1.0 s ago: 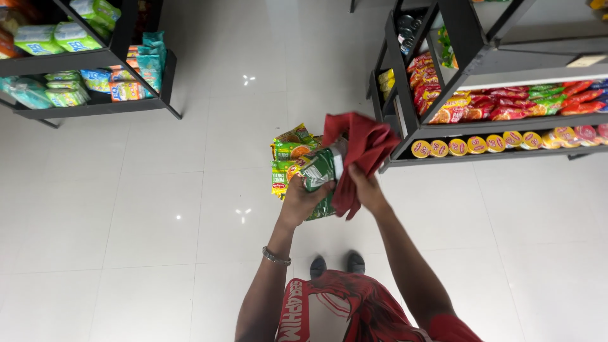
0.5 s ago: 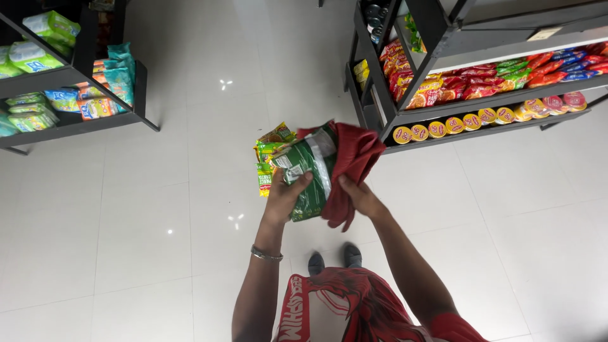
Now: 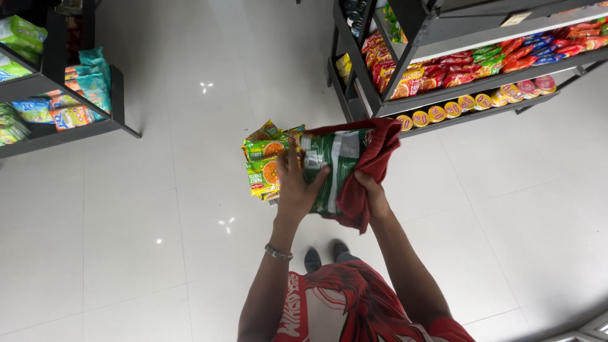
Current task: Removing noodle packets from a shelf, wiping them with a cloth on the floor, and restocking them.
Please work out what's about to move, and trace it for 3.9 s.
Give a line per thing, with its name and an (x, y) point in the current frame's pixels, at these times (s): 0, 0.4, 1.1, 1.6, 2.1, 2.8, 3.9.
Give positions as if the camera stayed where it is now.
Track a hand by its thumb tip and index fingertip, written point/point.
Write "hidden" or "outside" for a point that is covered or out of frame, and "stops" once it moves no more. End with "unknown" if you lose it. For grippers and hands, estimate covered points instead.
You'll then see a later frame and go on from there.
green noodle packet: (332, 171) (289, 166) (220, 181) (238, 224) (195, 228) (177, 202) (371, 159)
dark red cloth: (372, 166) (317, 175) (275, 183) (284, 249) (236, 260) (209, 222) (427, 146)
left hand: (327, 168)/(302, 147) (303, 179)/(292, 163) (186, 173)/(221, 167) (205, 212)/(239, 208) (168, 205)/(202, 212) (148, 192)/(154, 180) (358, 152)/(359, 141)
right hand: (360, 173)/(350, 163) (316, 203)/(313, 190) (255, 197)/(266, 186) (259, 258)/(276, 241) (208, 269)/(232, 251) (209, 205)/(211, 185) (433, 152)/(435, 132)

